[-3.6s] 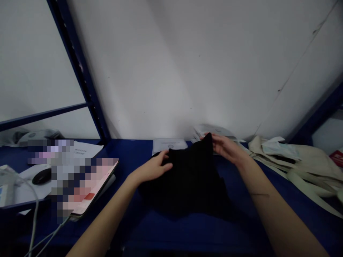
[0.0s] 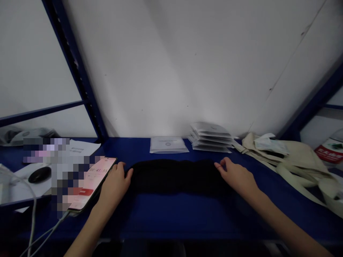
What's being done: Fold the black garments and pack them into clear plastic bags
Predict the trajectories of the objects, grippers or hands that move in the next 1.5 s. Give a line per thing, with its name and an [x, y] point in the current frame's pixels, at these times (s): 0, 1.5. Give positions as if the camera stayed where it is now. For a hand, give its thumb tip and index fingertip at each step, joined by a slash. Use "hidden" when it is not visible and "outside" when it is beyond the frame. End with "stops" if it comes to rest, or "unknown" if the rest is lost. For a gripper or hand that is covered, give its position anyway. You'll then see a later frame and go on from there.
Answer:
left hand: [130, 168]/[126, 167] [137, 160]/[136, 157]
right hand: [216, 163]/[220, 168] [198, 157]/[198, 161]

